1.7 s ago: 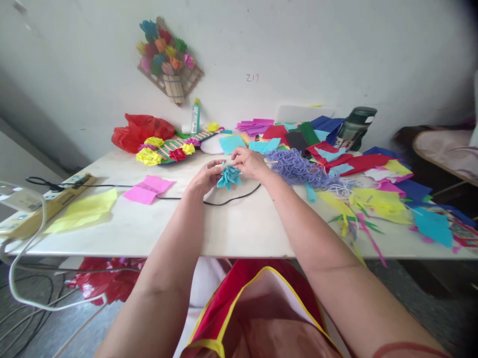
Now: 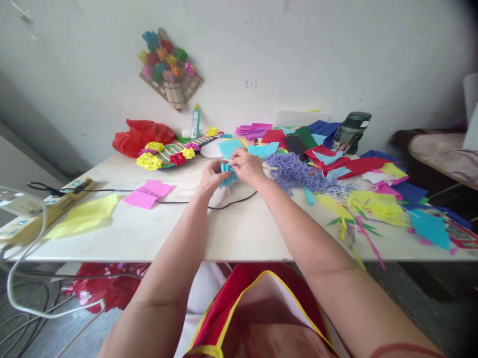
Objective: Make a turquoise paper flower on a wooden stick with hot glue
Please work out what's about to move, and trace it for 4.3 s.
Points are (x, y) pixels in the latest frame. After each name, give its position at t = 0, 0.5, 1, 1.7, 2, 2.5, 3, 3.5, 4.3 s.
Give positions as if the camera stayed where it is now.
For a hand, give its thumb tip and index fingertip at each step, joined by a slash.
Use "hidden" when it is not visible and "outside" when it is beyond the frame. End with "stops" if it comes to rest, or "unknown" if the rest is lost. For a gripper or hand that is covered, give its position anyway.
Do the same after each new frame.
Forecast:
turquoise paper flower: (227, 176) (227, 175) (227, 177) (223, 176) (222, 176) (218, 174) stops
thin wooden stick: (249, 166) (249, 164) (249, 166) (253, 164) (252, 162) (256, 160) (263, 174) (268, 176) hidden
white hot glue gun: (220, 193) (220, 193) (220, 193) (220, 193) (220, 193) (220, 193) (220, 193) (232, 178) (239, 156)
left hand: (233, 174)/(227, 164) (231, 173)/(227, 165) (230, 174)/(226, 165) (225, 173)/(221, 165) (223, 173)/(220, 164) (219, 171)/(215, 163) stops
right hand: (233, 165)/(229, 167) (232, 164)/(229, 168) (233, 166)/(228, 163) (237, 164)/(236, 166) (240, 163)/(238, 165) (248, 165)/(244, 164) (255, 170)/(253, 172) (240, 184)/(235, 175) (239, 169)/(243, 168)

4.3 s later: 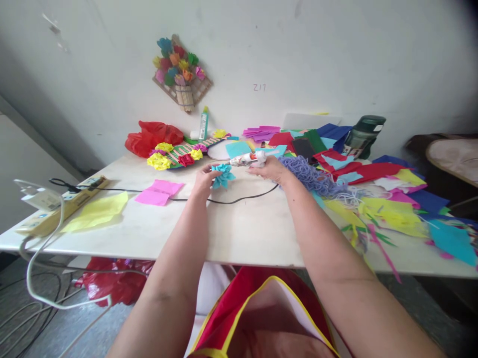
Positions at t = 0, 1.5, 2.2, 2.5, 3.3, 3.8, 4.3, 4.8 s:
turquoise paper flower: (222, 176) (225, 178) (223, 177) (207, 167) (222, 171) (227, 176) stops
thin wooden stick: hidden hidden hidden hidden hidden (273, 173) (265, 158) (261, 159)
white hot glue gun: (247, 158) (243, 163) (246, 159) (247, 163) (243, 180) stops
left hand: (224, 171)/(220, 166) (226, 173)/(223, 167) (225, 172)/(221, 167) (208, 164)/(202, 162) (223, 169)/(219, 163) (226, 173)/(224, 166) stops
right hand: (247, 171)/(250, 170) (243, 174)/(244, 169) (245, 170)/(245, 165) (248, 173)/(248, 166) (251, 171)/(249, 171) (271, 174)/(265, 173) (257, 159)/(257, 165) (249, 160)/(250, 164)

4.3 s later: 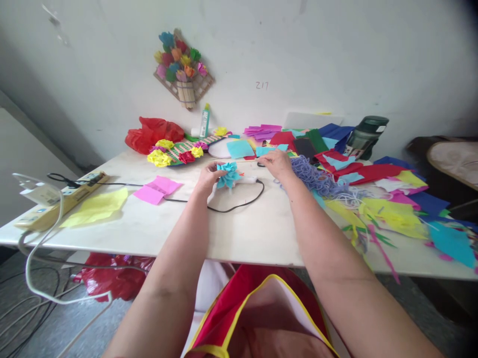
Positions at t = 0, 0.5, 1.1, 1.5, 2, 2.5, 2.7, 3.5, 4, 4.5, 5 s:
turquoise paper flower: (228, 175) (228, 177) (229, 177) (231, 178) (232, 179) (231, 179) (231, 178) (231, 174) (231, 171) (238, 171) (237, 175)
thin wooden stick: (266, 157) (262, 158) (264, 158) (264, 158) (264, 158) (265, 157) (269, 157) (252, 157) (252, 157) (246, 158) (246, 163)
right hand: (258, 157)/(258, 164) (250, 158)/(251, 163) (250, 159)/(251, 161) (249, 160)/(251, 162) (249, 162)/(250, 163) (250, 160)/(252, 163) (253, 159)/(255, 161) (250, 157)/(253, 164) (247, 158)/(251, 164) (244, 166)/(246, 172) (244, 168)/(247, 173)

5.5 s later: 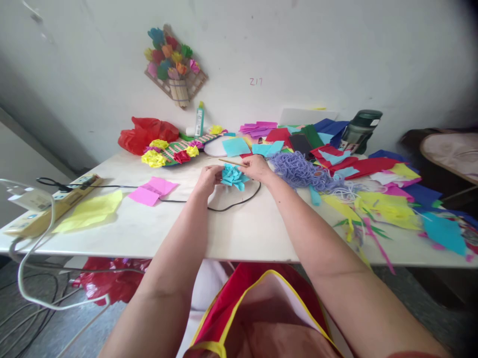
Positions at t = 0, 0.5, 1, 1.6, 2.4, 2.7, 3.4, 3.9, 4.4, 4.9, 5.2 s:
left hand: (225, 167)/(225, 171) (223, 165)/(221, 170) (224, 166)/(222, 172) (229, 170)/(229, 175) (234, 170)/(230, 179) (234, 172)/(233, 178) (230, 171)/(231, 174) (230, 171)/(229, 174) (225, 169)/(226, 171) (227, 170)/(225, 174) (230, 170)/(228, 173)
right hand: (238, 168)/(243, 173) (236, 164)/(239, 169) (234, 158)/(236, 168) (236, 166)/(234, 170) unknown

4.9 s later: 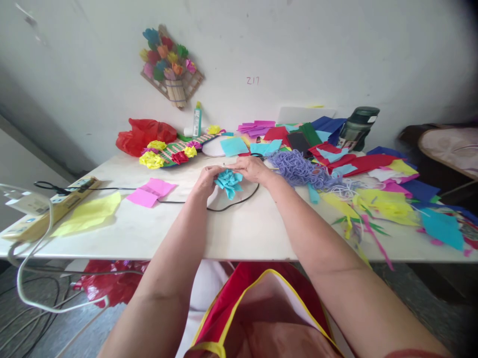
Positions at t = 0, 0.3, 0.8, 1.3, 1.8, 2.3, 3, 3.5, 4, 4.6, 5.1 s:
thin wooden stick: (232, 168) (232, 168) (238, 168) (251, 168) (255, 168) (255, 168) (254, 164) (254, 161) (257, 160) (256, 163) (251, 167)
right hand: (233, 171)/(225, 169) (231, 168)/(227, 171) (230, 169)/(230, 173) (232, 170)/(229, 170) (233, 172)/(230, 173) (236, 174)/(232, 174) (235, 171)/(236, 176) (235, 169)/(233, 172) (235, 166)/(234, 170) (237, 166)/(234, 167) (238, 169)/(236, 172)

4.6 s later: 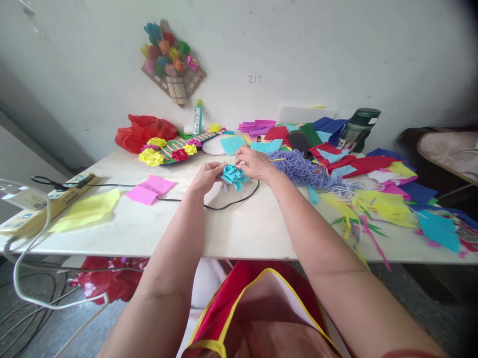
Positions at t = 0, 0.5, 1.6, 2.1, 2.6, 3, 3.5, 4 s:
left hand: (232, 162)/(225, 171) (233, 167)/(227, 172) (233, 171)/(228, 159) stops

